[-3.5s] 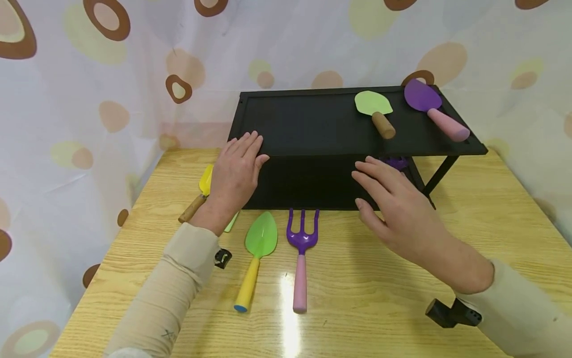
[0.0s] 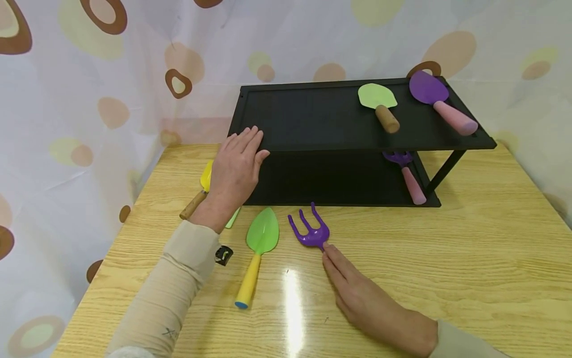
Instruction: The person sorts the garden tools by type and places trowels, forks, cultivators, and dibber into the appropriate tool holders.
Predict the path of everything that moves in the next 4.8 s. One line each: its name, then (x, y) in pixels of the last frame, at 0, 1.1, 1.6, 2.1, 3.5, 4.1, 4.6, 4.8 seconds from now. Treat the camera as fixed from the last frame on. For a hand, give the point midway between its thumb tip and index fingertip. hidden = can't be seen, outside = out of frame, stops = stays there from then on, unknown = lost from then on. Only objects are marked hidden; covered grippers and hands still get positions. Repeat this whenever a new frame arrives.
purple garden fork with pink handle: (324, 248) (335, 237) (344, 222) (358, 207) (365, 171) (363, 167) stops
right hand: (335, 268) (346, 258) (355, 243) (366, 226) (367, 186) (362, 180) stops

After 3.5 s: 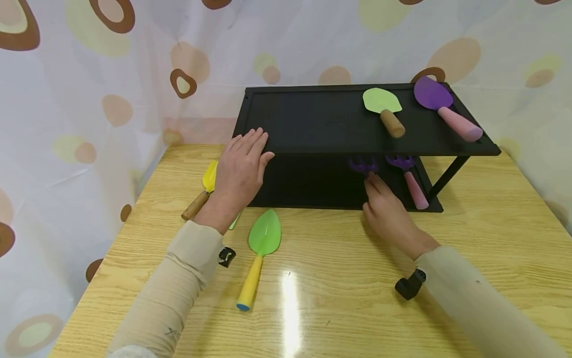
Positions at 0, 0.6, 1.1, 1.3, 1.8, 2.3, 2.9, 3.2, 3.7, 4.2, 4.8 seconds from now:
right hand: (371, 190) (365, 183) (363, 183) (362, 185) (366, 185) (410, 191) (478, 175) (482, 153) (455, 141) stops

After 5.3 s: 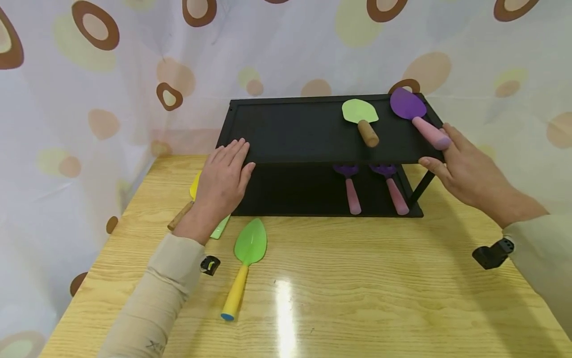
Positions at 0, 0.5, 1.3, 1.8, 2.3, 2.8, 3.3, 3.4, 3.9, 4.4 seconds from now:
left hand: (260, 156) (259, 155) (245, 168) (241, 188) (241, 223) (248, 243) (262, 270) (263, 274) (258, 275) (255, 272)

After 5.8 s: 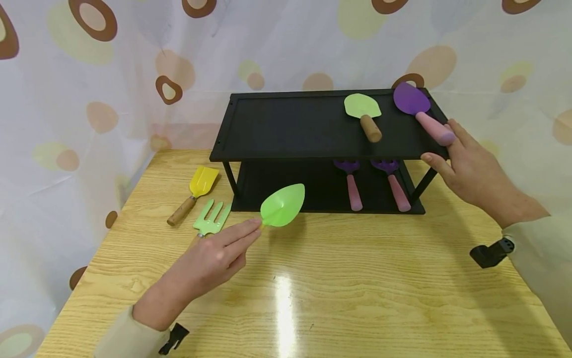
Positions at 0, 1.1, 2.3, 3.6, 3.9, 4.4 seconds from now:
green trowel with yellow handle: (260, 224) (273, 185) (290, 132) (307, 121) stops
left hand: (260, 237) (268, 199) (297, 142) (320, 144) (326, 134) (333, 120)

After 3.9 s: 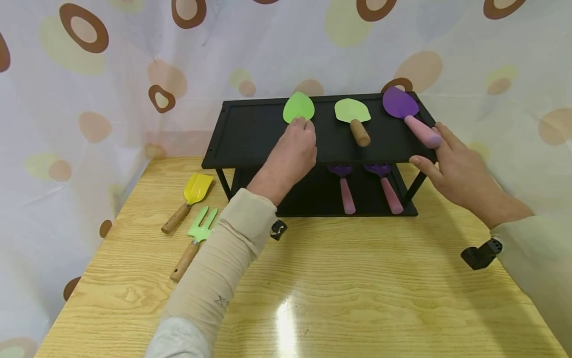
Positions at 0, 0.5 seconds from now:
left hand: (316, 139) (322, 125)

